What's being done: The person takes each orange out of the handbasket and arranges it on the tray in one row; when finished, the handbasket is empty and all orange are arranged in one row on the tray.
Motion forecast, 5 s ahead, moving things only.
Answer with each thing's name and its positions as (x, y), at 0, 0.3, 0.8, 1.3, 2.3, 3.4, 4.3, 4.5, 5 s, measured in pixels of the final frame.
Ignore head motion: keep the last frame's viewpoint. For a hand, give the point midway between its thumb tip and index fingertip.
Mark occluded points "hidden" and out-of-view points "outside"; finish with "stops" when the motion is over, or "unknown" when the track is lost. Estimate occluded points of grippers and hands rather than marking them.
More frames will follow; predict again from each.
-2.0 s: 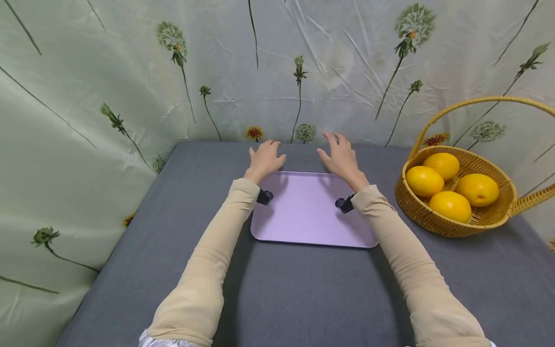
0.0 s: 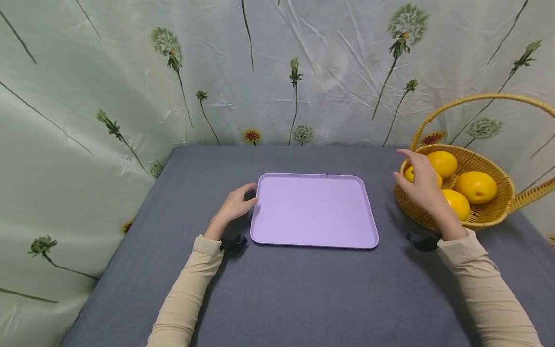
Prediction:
orange: (456, 204) (456, 204) (456, 204) (456, 204) (445, 200) (443, 193) (435, 178) (427, 176) (412, 171)
right hand: (397, 162) (410, 165) (437, 177) (442, 195) (439, 201) (443, 190) (440, 181) (432, 181) (418, 177)

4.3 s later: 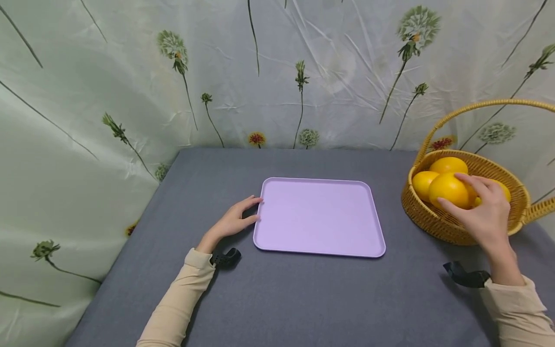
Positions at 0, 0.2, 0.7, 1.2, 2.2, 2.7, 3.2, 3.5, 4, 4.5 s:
orange: (449, 192) (441, 190) (426, 184) (406, 181) (361, 182) (349, 180) (326, 184) (318, 182) (307, 183) (306, 184)
right hand: (450, 189) (443, 189) (427, 185) (404, 182) (358, 183) (344, 180) (319, 184) (311, 184) (300, 184) (304, 177)

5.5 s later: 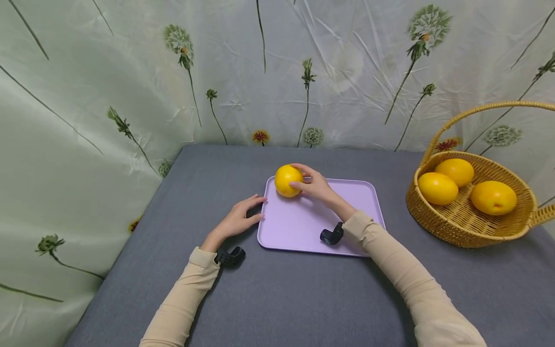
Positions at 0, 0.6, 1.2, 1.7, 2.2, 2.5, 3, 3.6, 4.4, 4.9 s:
orange: (289, 181) (280, 180) stops
right hand: (288, 174) (279, 174) (276, 173) (281, 173) (297, 175) (309, 173) (329, 173) (354, 174) (391, 172) (412, 172)

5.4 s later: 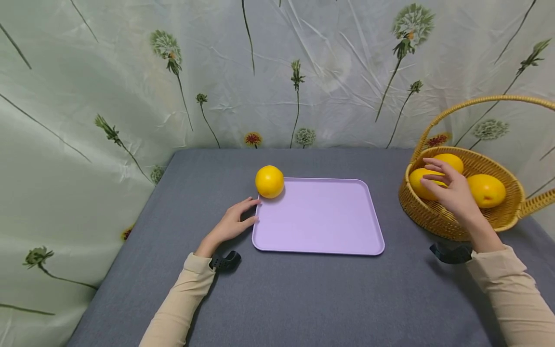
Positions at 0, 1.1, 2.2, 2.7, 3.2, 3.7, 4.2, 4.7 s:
orange: (425, 183) (427, 182) (429, 186) (434, 188) (435, 186) (438, 185) (440, 182) (440, 180)
right hand: (422, 170) (432, 172) (428, 178) (433, 178) (435, 176) (440, 175) (443, 172) (444, 171)

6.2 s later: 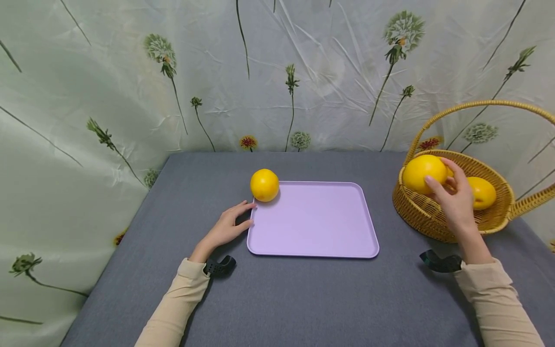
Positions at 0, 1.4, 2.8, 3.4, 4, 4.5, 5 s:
orange: (424, 174) (394, 169) (364, 168) (355, 167) (339, 171) (325, 178) (312, 183)
right hand: (433, 169) (401, 162) (368, 160) (359, 158) (340, 162) (324, 168) (310, 174)

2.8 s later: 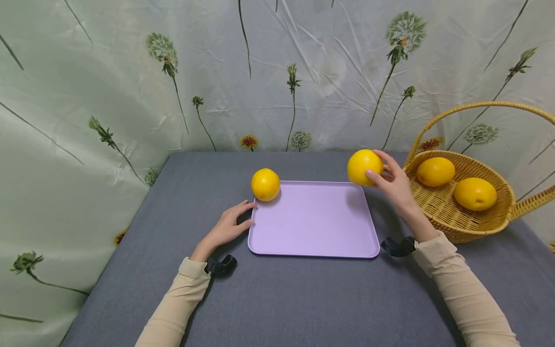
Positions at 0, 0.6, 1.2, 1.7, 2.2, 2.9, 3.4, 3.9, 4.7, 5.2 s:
orange: (365, 168) (357, 167) (341, 171) (326, 178) (313, 182) (305, 184) (300, 185) (294, 185) stops
right hand: (369, 161) (360, 158) (341, 162) (326, 168) (311, 173) (302, 176) (298, 176) (294, 177) (297, 176) (313, 175)

